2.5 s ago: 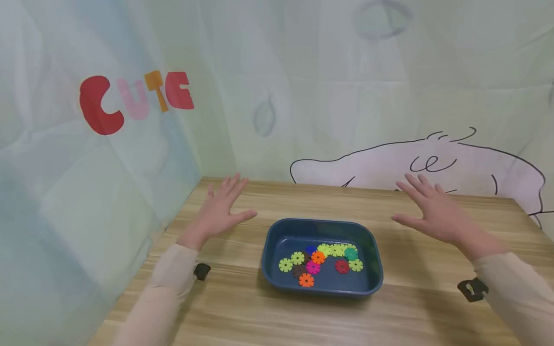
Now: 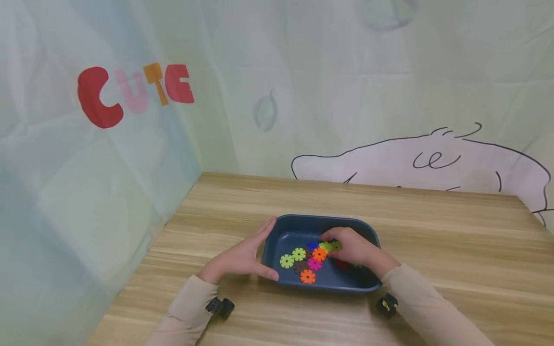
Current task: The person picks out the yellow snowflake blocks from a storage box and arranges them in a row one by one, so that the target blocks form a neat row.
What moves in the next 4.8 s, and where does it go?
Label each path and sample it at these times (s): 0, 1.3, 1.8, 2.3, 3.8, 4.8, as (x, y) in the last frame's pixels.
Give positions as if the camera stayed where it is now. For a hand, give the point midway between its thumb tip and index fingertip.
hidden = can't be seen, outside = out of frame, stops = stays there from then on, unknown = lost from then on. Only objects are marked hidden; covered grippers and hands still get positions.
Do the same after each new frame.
yellow snowflake block: (329, 247) (372, 214) (385, 220) (390, 225) (391, 230) (393, 230)
right hand: (313, 245) (358, 213) (370, 220) (377, 224) (377, 230) (354, 205)

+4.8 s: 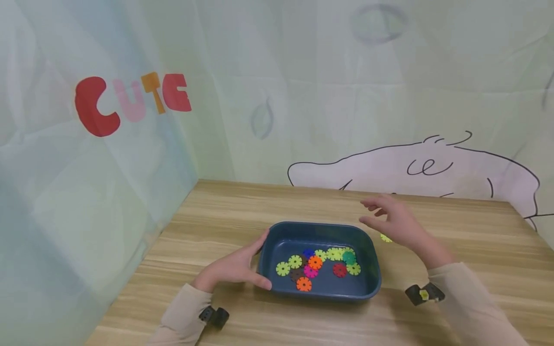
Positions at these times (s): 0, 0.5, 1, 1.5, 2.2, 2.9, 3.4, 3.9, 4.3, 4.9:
right hand: (349, 211) (322, 228) (311, 240) (308, 247) (308, 253) (306, 254) (307, 257) (307, 258) (308, 260) (307, 253)

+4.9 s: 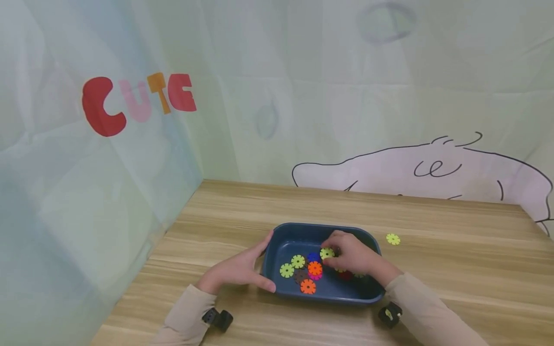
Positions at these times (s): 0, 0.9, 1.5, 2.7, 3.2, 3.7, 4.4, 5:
yellow snowflake block: (327, 254) (378, 222) (406, 224) (409, 238) stops
right hand: (311, 254) (362, 223) (389, 223) (394, 237) (394, 239) (394, 238) (390, 216) (347, 228)

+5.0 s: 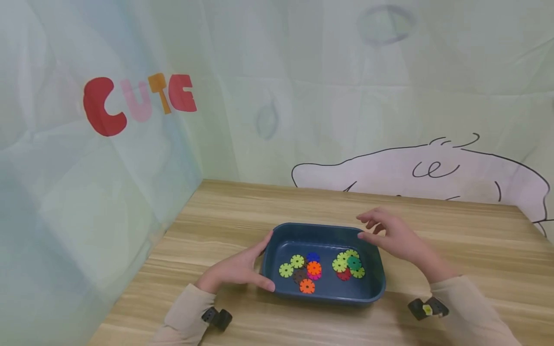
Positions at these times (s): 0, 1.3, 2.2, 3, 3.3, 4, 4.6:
yellow snowflake block: (339, 264) (339, 264) (337, 265) (343, 245) (364, 228) (411, 224) (430, 232)
right hand: (346, 228) (320, 264) (322, 265) (326, 246) (347, 229) (392, 223) (412, 230)

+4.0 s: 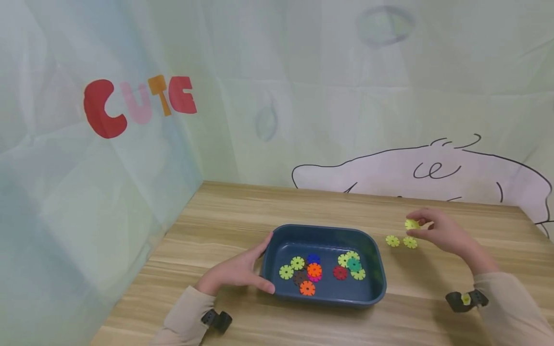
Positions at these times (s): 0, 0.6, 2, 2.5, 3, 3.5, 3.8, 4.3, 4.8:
yellow snowflake block: (412, 225) (432, 233) (426, 243) stops
right hand: (393, 224) (413, 232) (411, 241) (410, 241) (409, 225) (387, 213) (366, 218) (332, 237) (319, 249)

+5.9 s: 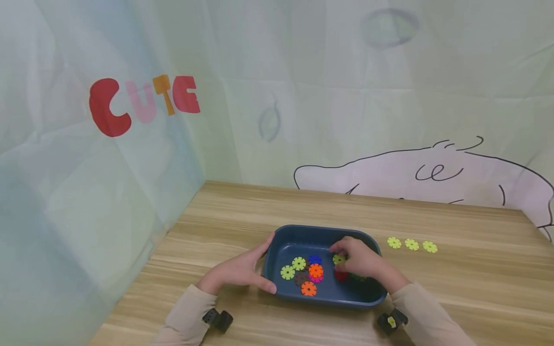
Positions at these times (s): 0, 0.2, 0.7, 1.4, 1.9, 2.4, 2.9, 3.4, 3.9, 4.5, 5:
yellow snowflake block: (339, 259) (339, 259) (335, 257) (331, 261) (330, 262) (330, 261) (348, 242) (401, 229) (437, 230) (450, 240) (447, 246)
right hand: (322, 261) (322, 259) (320, 257) (318, 260) (316, 262) (315, 262) (332, 243) (383, 229) (418, 227) (433, 238) (432, 242)

